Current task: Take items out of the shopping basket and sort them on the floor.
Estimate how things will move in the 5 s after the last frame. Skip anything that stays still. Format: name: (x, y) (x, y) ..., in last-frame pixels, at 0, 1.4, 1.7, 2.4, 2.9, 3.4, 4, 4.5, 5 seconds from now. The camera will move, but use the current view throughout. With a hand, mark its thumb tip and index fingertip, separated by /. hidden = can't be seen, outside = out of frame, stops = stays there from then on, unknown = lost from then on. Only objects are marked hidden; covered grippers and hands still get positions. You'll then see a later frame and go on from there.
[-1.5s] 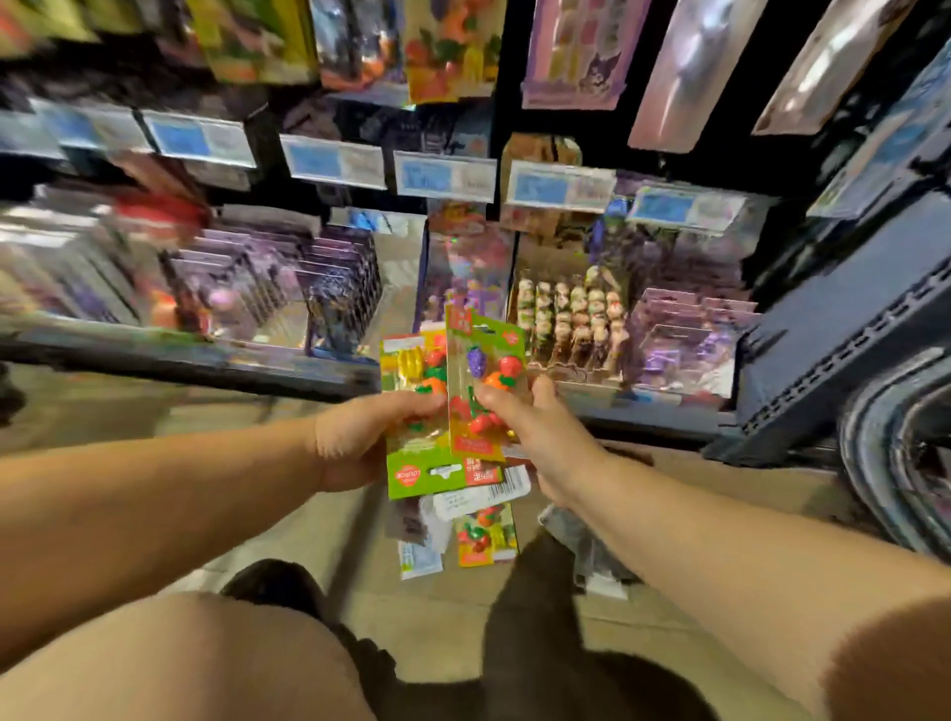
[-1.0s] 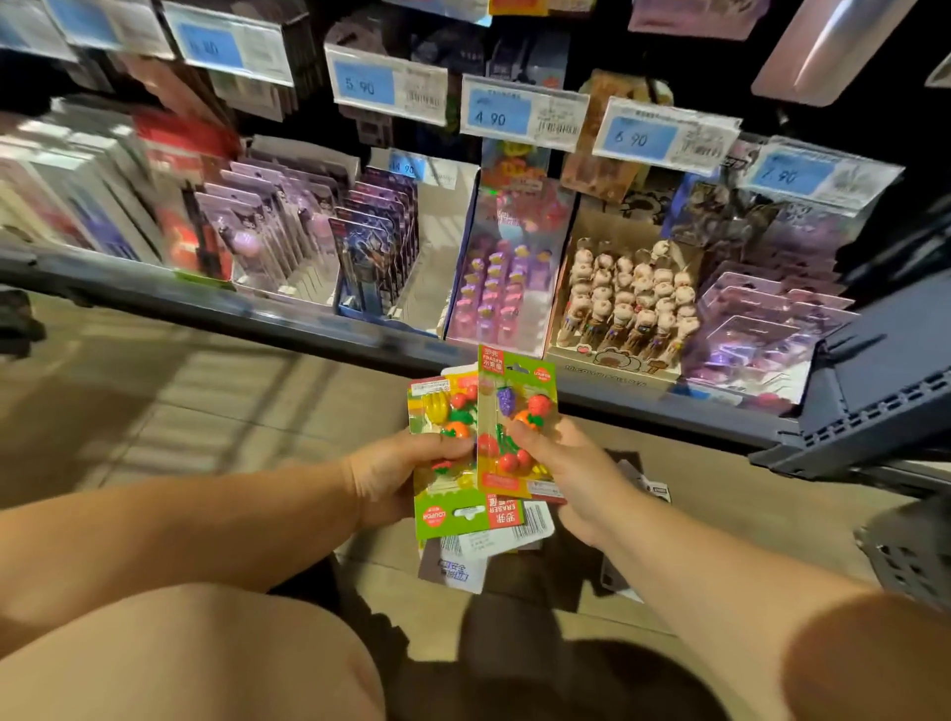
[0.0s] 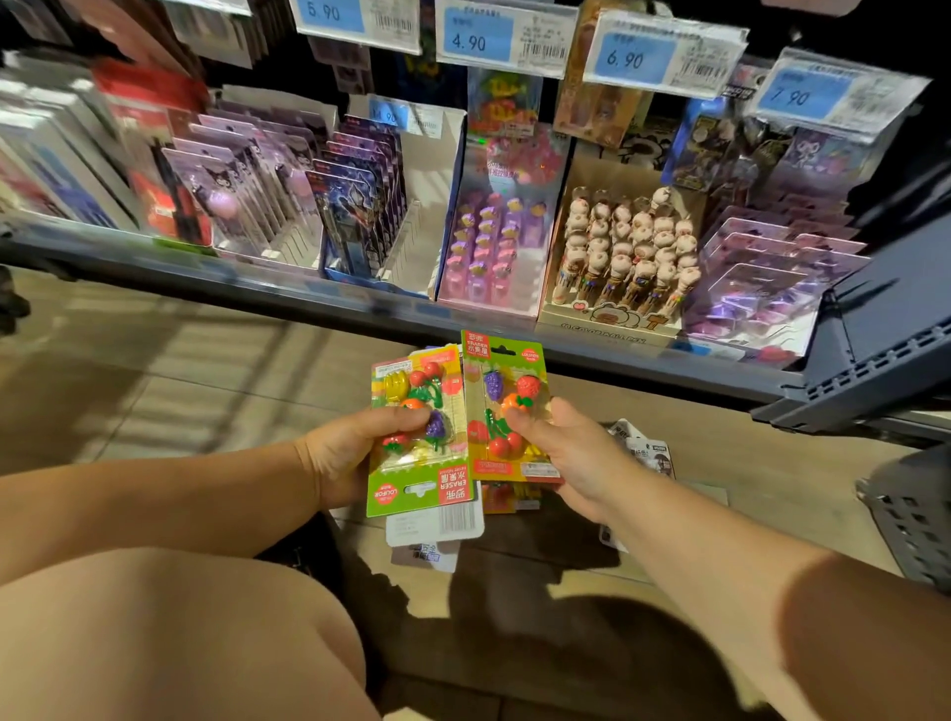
fruit eraser pack: (508, 406) (523, 461) stops
fruit eraser pack: (418, 431) (428, 434) (439, 430) (455, 414) (466, 394) (550, 365) (538, 519) stops
correction tape pack: (435, 520) (442, 520) (450, 520) (420, 504) (443, 487) (431, 437) (427, 437) (452, 437) (485, 414)
correction tape pack: hidden hidden hidden hidden hidden (456, 353) (453, 355) (472, 350) (462, 388)
correction tape pack: hidden hidden hidden hidden hidden hidden (500, 399) (523, 387) hidden
blue ruler pack: (425, 555) (421, 555) (430, 552) (407, 548) (420, 548) (409, 533) (411, 534) (434, 539) (444, 527)
left hand: (432, 442)/(462, 430) (447, 447)/(461, 438) (465, 429)/(475, 422) (460, 469)/(488, 450) (475, 469)/(505, 437) (455, 463)/(467, 425) (452, 465)/(464, 426) (482, 457)/(494, 420) (459, 369)/(496, 405)
right hand: (503, 413)/(504, 407) (500, 429)/(502, 442) (440, 480)/(476, 423) (476, 439)/(495, 419) (506, 412)/(492, 418) (581, 384)/(568, 381) (556, 493)/(557, 476) (468, 430)/(471, 423) (511, 412)/(496, 409)

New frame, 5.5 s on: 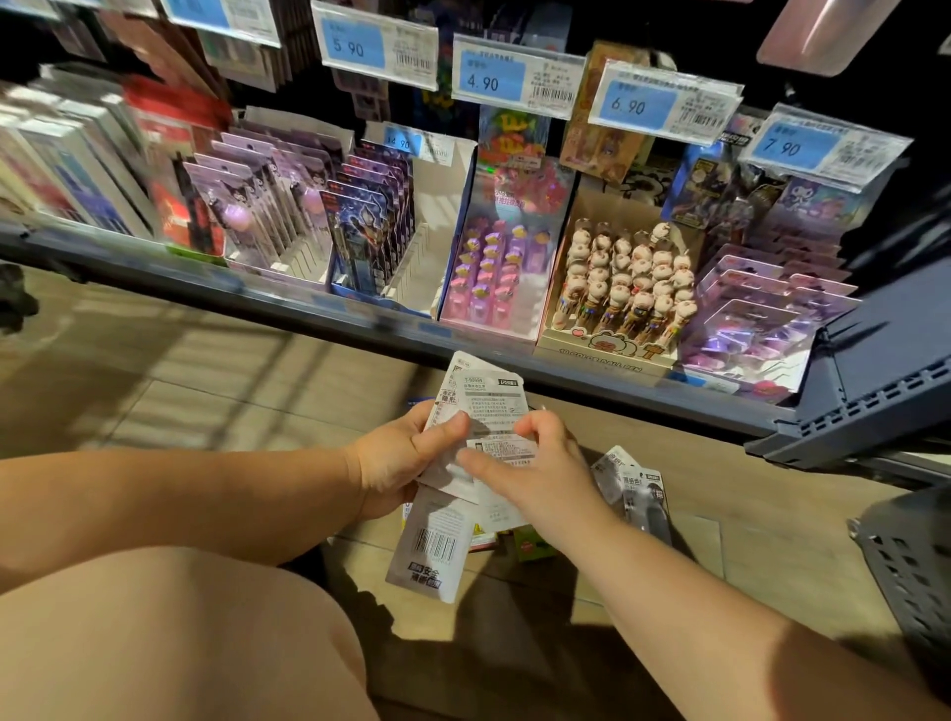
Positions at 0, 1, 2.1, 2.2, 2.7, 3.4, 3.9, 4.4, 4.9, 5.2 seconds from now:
correction tape pack: (487, 443) (604, 499) (649, 510) (649, 510) (649, 510) (649, 510) (649, 510) (649, 510) hidden hidden
correction tape pack: (447, 446) (445, 444) (475, 437) (477, 439) (506, 439) (643, 513) stops
correction tape pack: hidden (500, 448) (536, 432) (539, 429) (468, 430) (491, 455) (504, 448) (652, 500) (627, 483) (586, 484)
blue ruler pack: (432, 541) (425, 551) (446, 544) (451, 546) (458, 539) (465, 525) (458, 506) (446, 482) (462, 483) (479, 470)
left hand: (486, 421)/(486, 415) (465, 459)/(460, 433) (490, 445)/(496, 429) (500, 445)/(500, 428) (491, 439)/(497, 442) (474, 478)/(489, 425) (489, 486)/(486, 408) (458, 470)/(461, 444) (452, 459)/(459, 452) (461, 449)/(477, 439)
right hand: (463, 450)/(509, 426) (600, 513)/(606, 496) (485, 461)/(494, 461) (484, 459)/(510, 448) (489, 461)/(497, 444) (671, 538)/(690, 532) (496, 477)/(500, 471) (641, 514)/(653, 507) (593, 485)/(598, 482) (492, 496)/(461, 513)

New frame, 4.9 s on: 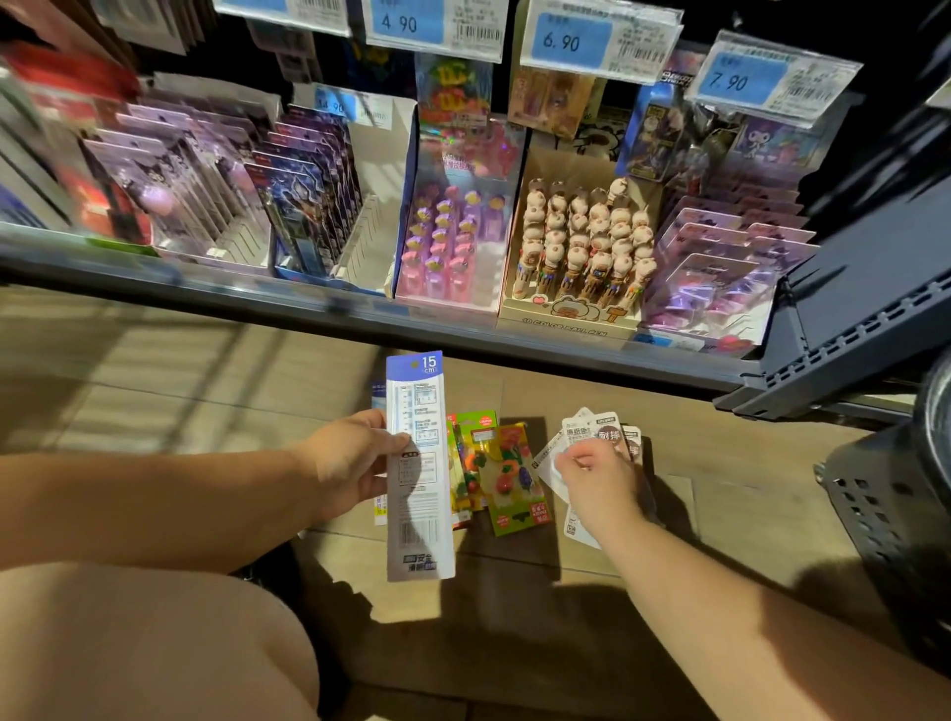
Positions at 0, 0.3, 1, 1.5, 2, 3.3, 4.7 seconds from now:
correction tape pack: (591, 449) (549, 455) (549, 455) (549, 455) (549, 455) hidden hidden
blue ruler pack: (419, 465) (432, 451) (414, 455) (363, 460) (360, 490) hidden hidden
black shopping basket: (895, 505) (895, 505) (895, 505) (895, 505) (895, 505) hidden outside
left hand: (410, 442)/(418, 433) (418, 430)/(433, 419) (414, 487)/(415, 465) (344, 473)/(337, 475) (522, 375)/(512, 377) outside outside
right hand: (559, 454)/(564, 451) (451, 476)/(421, 496) (450, 479)/(432, 469) (402, 510)/(409, 477) (577, 349)/(578, 369) outside outside

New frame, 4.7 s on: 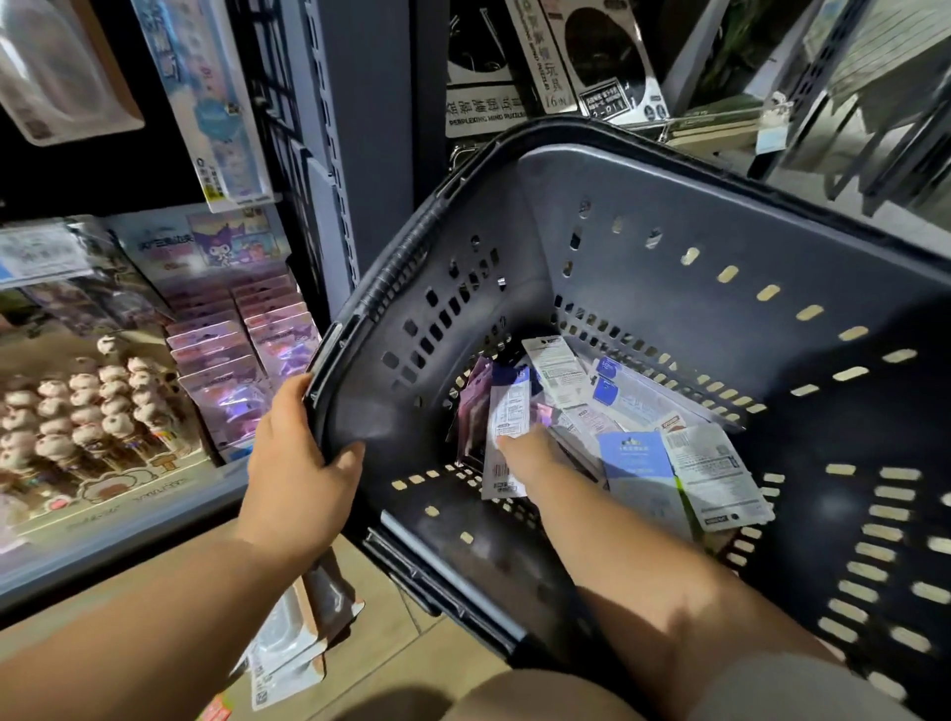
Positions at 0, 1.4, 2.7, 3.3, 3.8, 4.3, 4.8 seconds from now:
black shopping basket: (639, 401) (663, 417) (655, 415) (655, 415) (650, 411) stops
pair of blue ruler packs: (508, 428) (650, 448) (663, 367) (678, 423) (610, 483) (588, 487) (573, 496)
correction tape pack: (716, 476) (700, 437) (714, 371) (719, 394) (622, 445) (605, 445) (572, 450)
bunch of fruit eraser packs: hidden hidden (646, 467) (633, 481) (579, 509) (571, 511) hidden
blue-backed fruit eraser pack: (642, 479) (642, 479) (642, 479) (642, 479) (642, 479) (642, 479) (612, 442)
right hand: (498, 437)/(518, 434) (668, 488)/(734, 429) (650, 412)/(664, 396) (675, 460)/(681, 447) (634, 519)/(625, 481) (596, 512)/(639, 457) (586, 516)/(606, 479)

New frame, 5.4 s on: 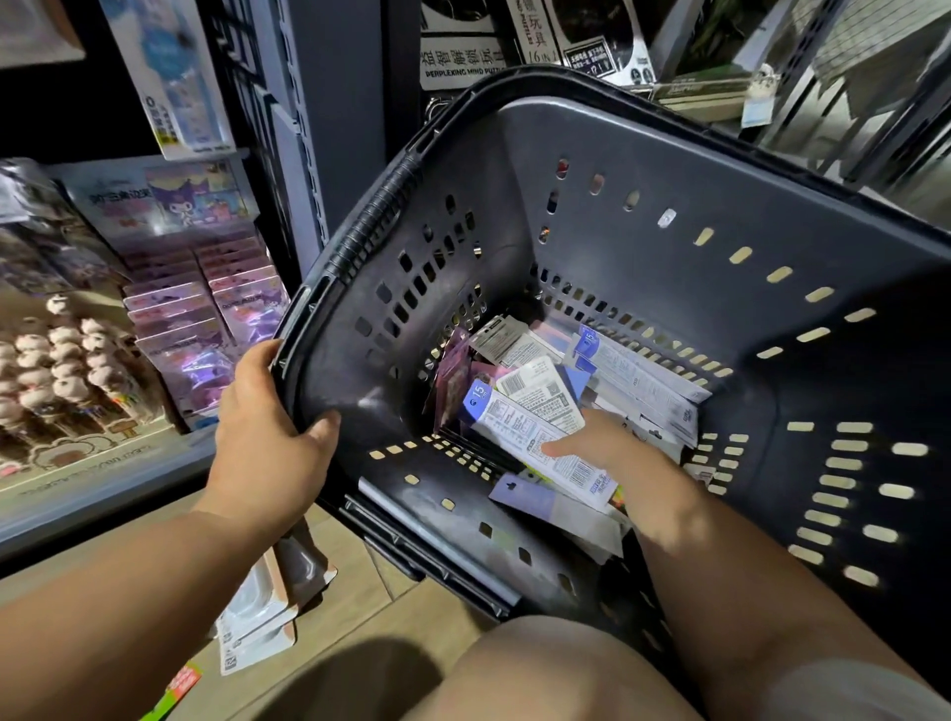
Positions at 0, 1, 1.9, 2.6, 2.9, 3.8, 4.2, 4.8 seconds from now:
black shopping basket: (617, 372) outside stops
pair of blue ruler packs: (538, 443) (458, 280) outside outside outside outside outside outside
correction tape pack: (539, 395) (523, 202) outside outside outside outside outside outside
bunch of fruit eraser packs: hidden (407, 310) outside outside outside outside outside outside
left hand: (335, 413)/(286, 336) (360, 338)/(315, 277) unknown
right hand: (547, 457)/(550, 432) (487, 332)/(476, 243) outside outside outside outside outside outside

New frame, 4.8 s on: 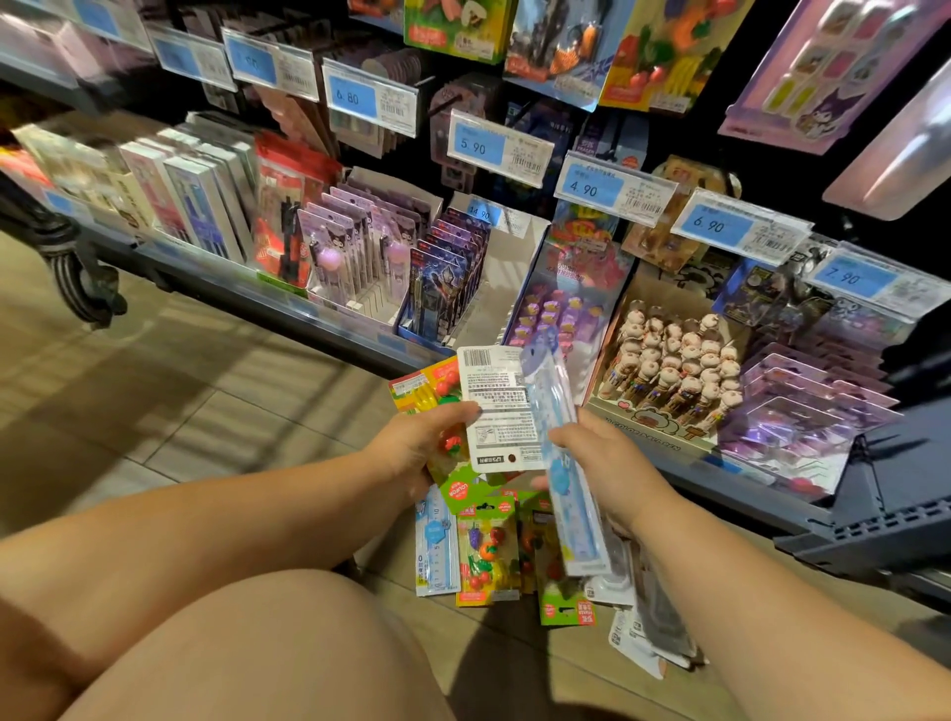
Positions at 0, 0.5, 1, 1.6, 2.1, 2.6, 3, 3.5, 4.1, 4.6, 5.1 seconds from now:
correction tape pack: (612, 572) (612, 572) (612, 572) (612, 572) (612, 572) (612, 572) (612, 572) (612, 572) (620, 552) (617, 571) (617, 571)
pair of blue ruler packs: (565, 464) (566, 468) (453, 564) stops
correction tape pack: (501, 407) (450, 379) (446, 381) (490, 427) (546, 426) (525, 440) (541, 462) (678, 577) (673, 544) hidden hidden
bunch of fruit eraser packs: (438, 416) (394, 404) (389, 407) (431, 433) (449, 439) (451, 436) (462, 449) (470, 482) (495, 493) (479, 484) (485, 490)
blue-backed fruit eraser pack: hidden hidden hidden hidden (486, 404) (520, 398) (536, 412) (532, 463) (562, 475) (576, 479) (568, 494)
left hand: (482, 414)/(486, 408) (424, 390)/(432, 378) (418, 391)/(428, 383) (466, 428)/(473, 421) (469, 413)/(475, 420) (482, 426)/(486, 426) (501, 460)/(497, 446) (495, 475)/(496, 472) (530, 500)/(519, 490) (507, 486)/(503, 477) (522, 474)/(510, 482)
right hand: (546, 433)/(526, 412) (564, 443)/(557, 429) (499, 483)/(516, 475) (485, 444)/(487, 432) (573, 431)/(563, 415) (551, 465)/(544, 456) (572, 473)/(593, 447) (700, 618)/(698, 605) (650, 540)/(648, 546) (614, 481)/(604, 474) (576, 509)/(586, 508)

